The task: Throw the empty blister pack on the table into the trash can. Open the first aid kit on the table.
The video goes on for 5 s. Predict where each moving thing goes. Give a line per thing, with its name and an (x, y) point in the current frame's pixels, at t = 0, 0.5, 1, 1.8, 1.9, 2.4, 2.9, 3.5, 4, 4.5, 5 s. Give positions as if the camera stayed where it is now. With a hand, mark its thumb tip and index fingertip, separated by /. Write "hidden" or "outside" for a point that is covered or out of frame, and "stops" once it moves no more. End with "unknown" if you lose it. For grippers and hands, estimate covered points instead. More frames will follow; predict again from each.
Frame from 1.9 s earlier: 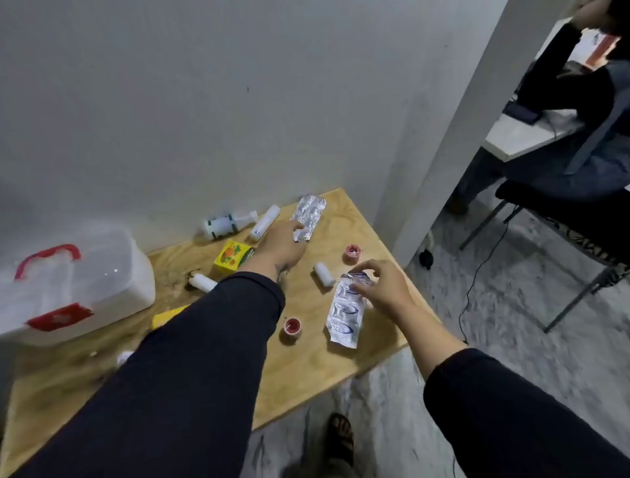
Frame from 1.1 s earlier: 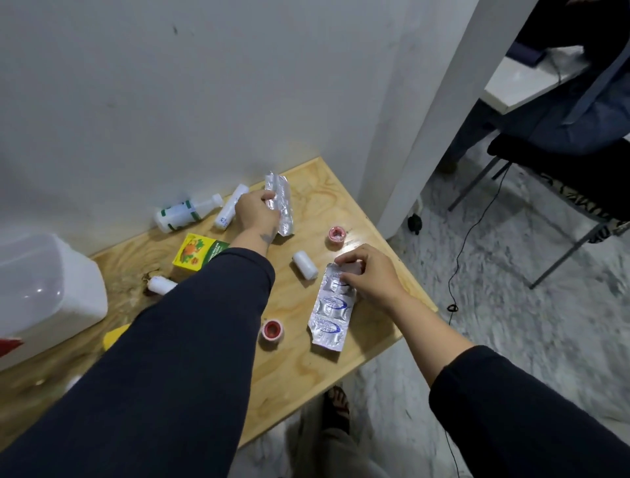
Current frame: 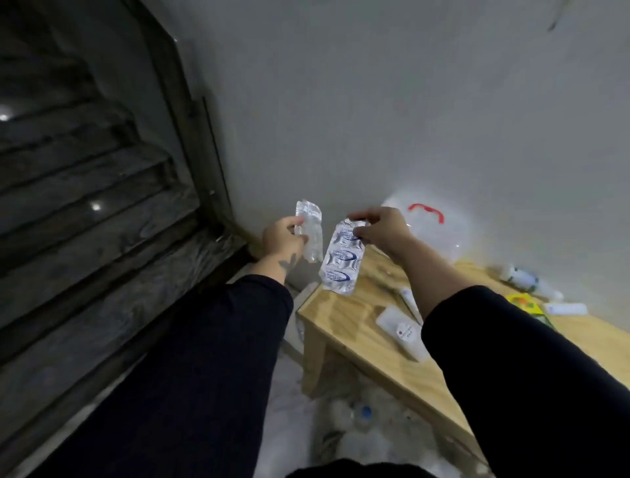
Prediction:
plain silver blister pack: (310, 231) (196, 271) (197, 299) hidden hidden hidden hidden hidden hidden hidden hidden
blue-printed foil blister pack: (344, 256) (230, 278) (217, 308) hidden hidden hidden hidden hidden hidden hidden hidden
first aid kit with clear lid and red latch: (428, 227) (428, 227) (428, 227) (428, 227) (428, 227) (428, 227) (418, 234) (415, 236) (411, 232) (420, 226) (421, 225)
left hand: (304, 239)/(303, 220) (192, 279)/(192, 268) (192, 304)/(195, 298) (209, 269)/(216, 261) (222, 249)/(232, 243) (349, 227)/(365, 212) (389, 230)/(414, 205) (390, 231)/(414, 208) (403, 201)/(421, 183) (423, 163)/(437, 153) (421, 169)/(437, 146)
right hand: (359, 236)/(352, 220) (237, 254)/(230, 247) (223, 289)/(218, 286) (229, 273)/(233, 262) (241, 258)/(247, 246) (392, 237)/(396, 218) (409, 252)/(422, 224) (409, 247)/(414, 227) (429, 234)/(445, 211) (427, 247)/(462, 238) (428, 250)/(461, 238)

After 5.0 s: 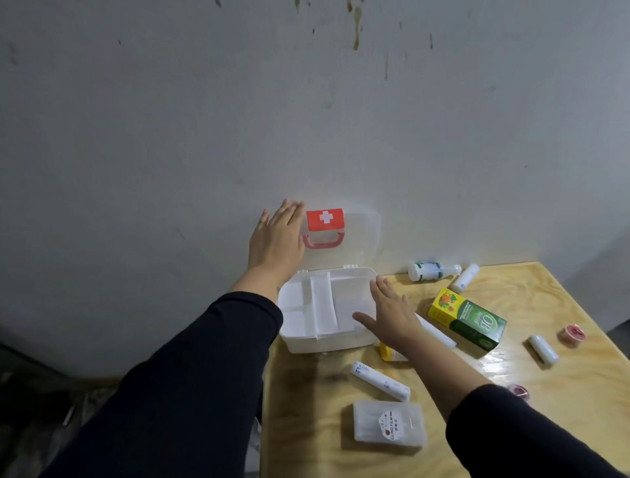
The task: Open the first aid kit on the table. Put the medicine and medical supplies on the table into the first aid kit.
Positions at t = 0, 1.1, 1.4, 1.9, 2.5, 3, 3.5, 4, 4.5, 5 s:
green and yellow medicine carton: (468, 319) (464, 305) (415, 277) (343, 295) (341, 316) stops
small clear plastic case: (389, 424) (389, 424) (389, 424) (389, 424) (389, 424) (388, 423) (403, 397) (367, 295) (340, 292) (336, 301)
left hand: (297, 231)/(298, 198) (331, 313)/(310, 287) stops
right hand: (353, 310)/(372, 274) (482, 328)/(484, 304) (438, 288)/(434, 261) (356, 299)/(346, 282) (355, 310)/(350, 293) (409, 461)/(404, 422) (431, 431)/(424, 392) (394, 304)/(387, 281) (356, 297)/(346, 283) (346, 300)/(331, 293)

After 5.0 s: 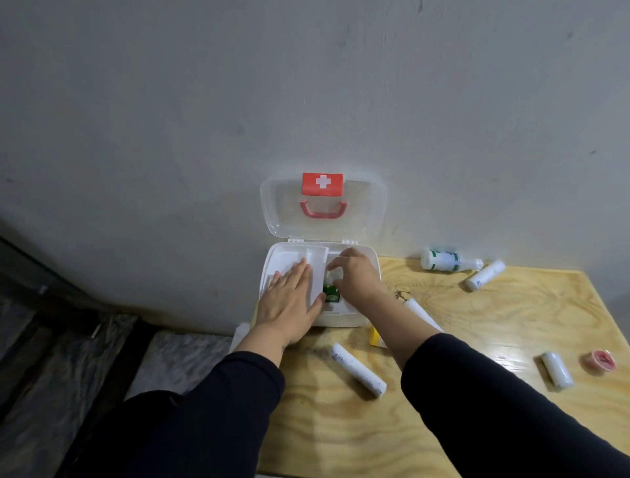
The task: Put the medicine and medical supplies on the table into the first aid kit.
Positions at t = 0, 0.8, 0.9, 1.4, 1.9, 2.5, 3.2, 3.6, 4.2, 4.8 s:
yellow bottle with white cap: (377, 337) (396, 340) (397, 339) (406, 321) (362, 262) (353, 274) (355, 267) stops
white bottle with green label: (449, 261) (449, 261) (449, 261) (449, 261) (449, 261) (449, 261) (450, 261) (442, 264) (439, 263) (370, 272)
right hand: (343, 277)/(328, 266) (412, 360)/(409, 336) (414, 363)/(411, 339) (416, 303)/(418, 290) (368, 240)/(369, 227) (354, 257)/(356, 244) (482, 271)/(475, 257) (479, 277)/(466, 259) (449, 253)/(450, 240) (371, 251)/(379, 241)

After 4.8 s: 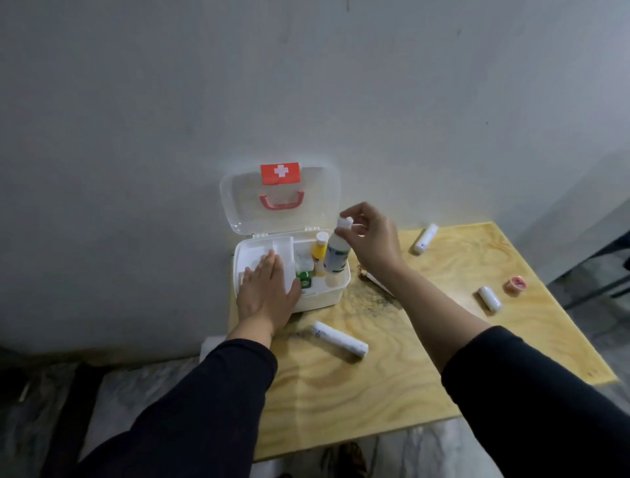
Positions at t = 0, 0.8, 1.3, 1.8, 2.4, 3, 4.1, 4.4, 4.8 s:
white bottle with green label: (338, 247) (326, 268) (328, 263) stops
long white bandage roll: (378, 283) (378, 283) (382, 281) (371, 294) (325, 319) (361, 296) (306, 267) stops
long white bandage roll with blue print: (341, 339) (341, 339) (341, 339) (341, 339) (324, 334) (355, 306) (308, 274) (310, 281) (310, 281)
left hand: (296, 275)/(274, 251) (296, 275)/(274, 251) (294, 275)/(274, 251) (294, 276)/(274, 252) (294, 276)/(275, 251) (294, 276)/(275, 252) (296, 275)/(274, 252) (300, 263)/(286, 240) (391, 266)/(388, 263)
right hand: (337, 227)/(342, 217) (338, 263)/(336, 252) (392, 287)/(384, 280) (378, 305)/(369, 301) (320, 335)/(326, 322) (340, 293)/(347, 277) (310, 280)/(310, 255) (340, 269)/(332, 254) (447, 286)/(437, 274)

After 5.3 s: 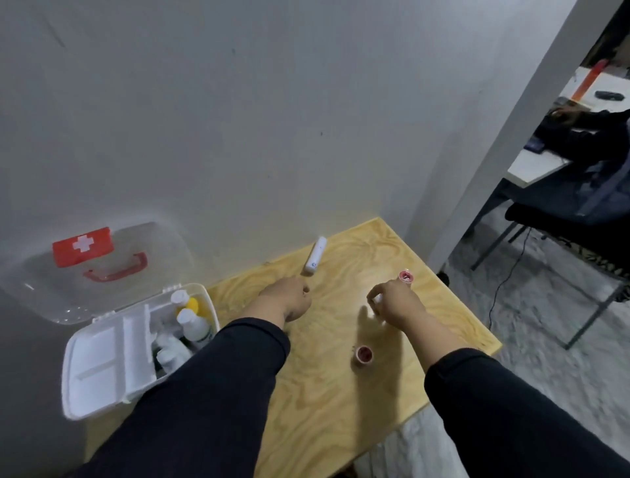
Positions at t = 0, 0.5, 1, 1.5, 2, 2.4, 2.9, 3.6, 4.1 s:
medium white bandage roll: (316, 254) (316, 255) (310, 256) (213, 271) (155, 358) (147, 359) (137, 362) stops
short white gauze roll: (378, 301) (335, 291) (283, 279) (221, 264) (156, 317) (99, 362) (100, 372) (102, 384) (102, 384)
left hand: (305, 292)/(306, 294) (298, 268)/(292, 268) (285, 279)/(285, 276) (174, 306)/(184, 294) (119, 393)/(68, 345) (118, 394)/(67, 348) (98, 360)/(72, 330) (314, 327)/(313, 326) (346, 312)/(337, 303)
right hand: (382, 302)/(368, 301) (321, 245)/(333, 243) (307, 251)/(312, 250) (198, 274)/(207, 258) (129, 335)/(139, 311) (100, 368)/(89, 352) (112, 356)/(111, 342) (378, 314)/(376, 303) (403, 275)/(397, 268)

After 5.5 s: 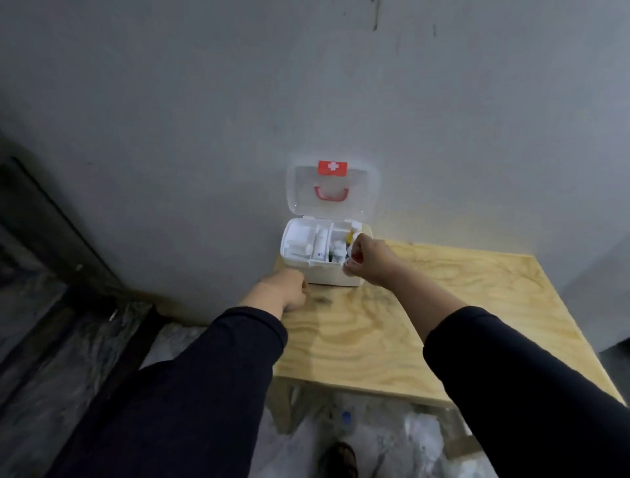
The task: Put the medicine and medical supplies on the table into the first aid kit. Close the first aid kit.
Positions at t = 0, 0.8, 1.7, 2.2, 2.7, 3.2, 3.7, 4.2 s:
first aid kit with clear lid and red latch: (328, 226) (328, 226) (328, 226) (328, 226) (327, 225) (321, 244) (324, 246) (326, 236)
tape roll with red core: (356, 252) hidden (302, 227) (301, 230) (301, 230) hidden hidden hidden
left hand: (304, 293)/(304, 289) (313, 253)/(294, 218) (310, 260)/(288, 226) (296, 210)/(280, 197) (299, 173)/(291, 161) (297, 240)/(287, 212) (314, 257)/(307, 223) (315, 244)/(311, 212)
right hand: (348, 266)/(356, 257) (296, 227)/(294, 223) (303, 233)/(300, 233) (328, 204)/(334, 198) (338, 174)/(351, 164) (336, 248)/(350, 222) (326, 264)/(337, 231) (330, 250)/(337, 219)

